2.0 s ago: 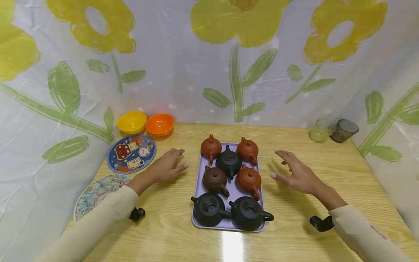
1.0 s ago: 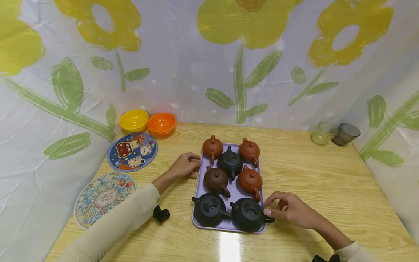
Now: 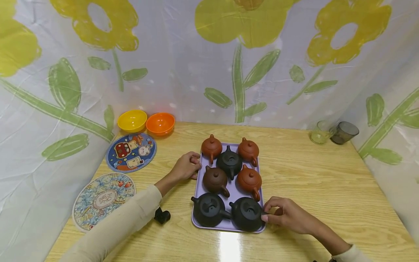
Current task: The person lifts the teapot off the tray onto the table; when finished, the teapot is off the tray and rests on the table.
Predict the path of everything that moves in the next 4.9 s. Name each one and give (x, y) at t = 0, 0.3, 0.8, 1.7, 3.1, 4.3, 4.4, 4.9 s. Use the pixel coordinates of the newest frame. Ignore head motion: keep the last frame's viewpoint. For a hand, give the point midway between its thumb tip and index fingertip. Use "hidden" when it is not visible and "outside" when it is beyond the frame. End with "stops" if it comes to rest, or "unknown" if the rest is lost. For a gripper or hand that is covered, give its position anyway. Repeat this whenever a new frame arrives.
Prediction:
black clay teapot: (247, 214) (247, 214) (247, 213) (260, 205) (279, 165) (277, 152) (276, 151) (274, 150)
right hand: (257, 216) (257, 216) (258, 215) (271, 203) (289, 165) (284, 151) (284, 150) (281, 149)

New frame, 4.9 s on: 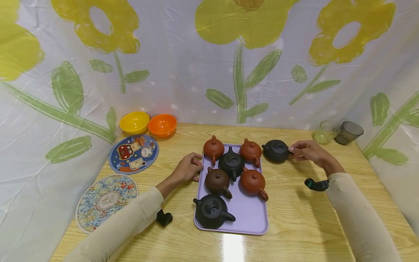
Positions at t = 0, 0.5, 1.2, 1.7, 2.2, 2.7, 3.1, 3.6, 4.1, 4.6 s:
right hand: (283, 150) (283, 149) (292, 146) (285, 162) (266, 187) (255, 193) (255, 193) (256, 191) (258, 190) (261, 188)

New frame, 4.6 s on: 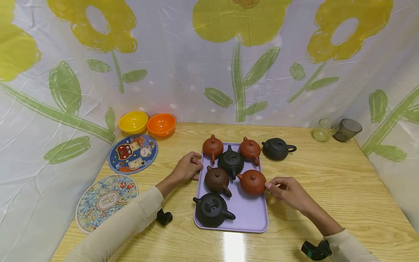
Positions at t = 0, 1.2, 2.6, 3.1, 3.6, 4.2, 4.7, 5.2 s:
red clay teapot: (253, 182) (270, 176) (280, 168) stops
right hand: (260, 186) (278, 176) (288, 169) (288, 167) (295, 159) (278, 165) (251, 183) (234, 198)

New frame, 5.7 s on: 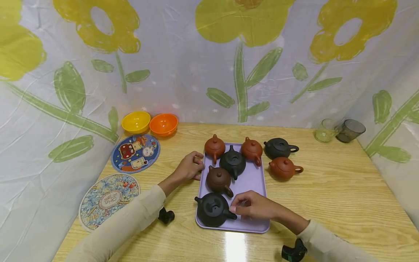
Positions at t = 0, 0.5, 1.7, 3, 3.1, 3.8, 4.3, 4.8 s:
black clay teapot: (213, 210) (212, 209) (222, 212) (265, 205) (269, 205) (285, 197) (289, 196) (289, 195)
right hand: (226, 209) (223, 215) (237, 215) (280, 203) (283, 203) (299, 197) (302, 196) (302, 192)

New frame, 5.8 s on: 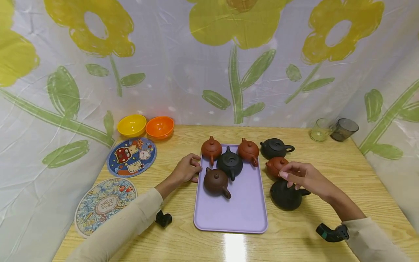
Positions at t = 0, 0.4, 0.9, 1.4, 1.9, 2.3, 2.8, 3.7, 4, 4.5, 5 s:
brown clay teapot: (215, 181) (215, 181) (215, 181) (215, 181) (216, 181) (216, 182) (216, 183) (232, 197) (245, 206) (263, 218) (281, 225)
right hand: (275, 173) (252, 184) (233, 192) (222, 193) (218, 192) (218, 192) (218, 192) (242, 205) (258, 212) (279, 221) (295, 226)

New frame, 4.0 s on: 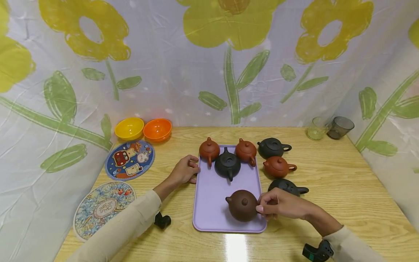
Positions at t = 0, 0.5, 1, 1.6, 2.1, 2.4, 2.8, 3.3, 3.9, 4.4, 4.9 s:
brown clay teapot: (243, 205) (261, 217) (279, 224) (286, 222) stops
right hand: (256, 211) (277, 220) (293, 225) (300, 223) (300, 222) (300, 220) (299, 201) (266, 178) (239, 172) (228, 173) (226, 175)

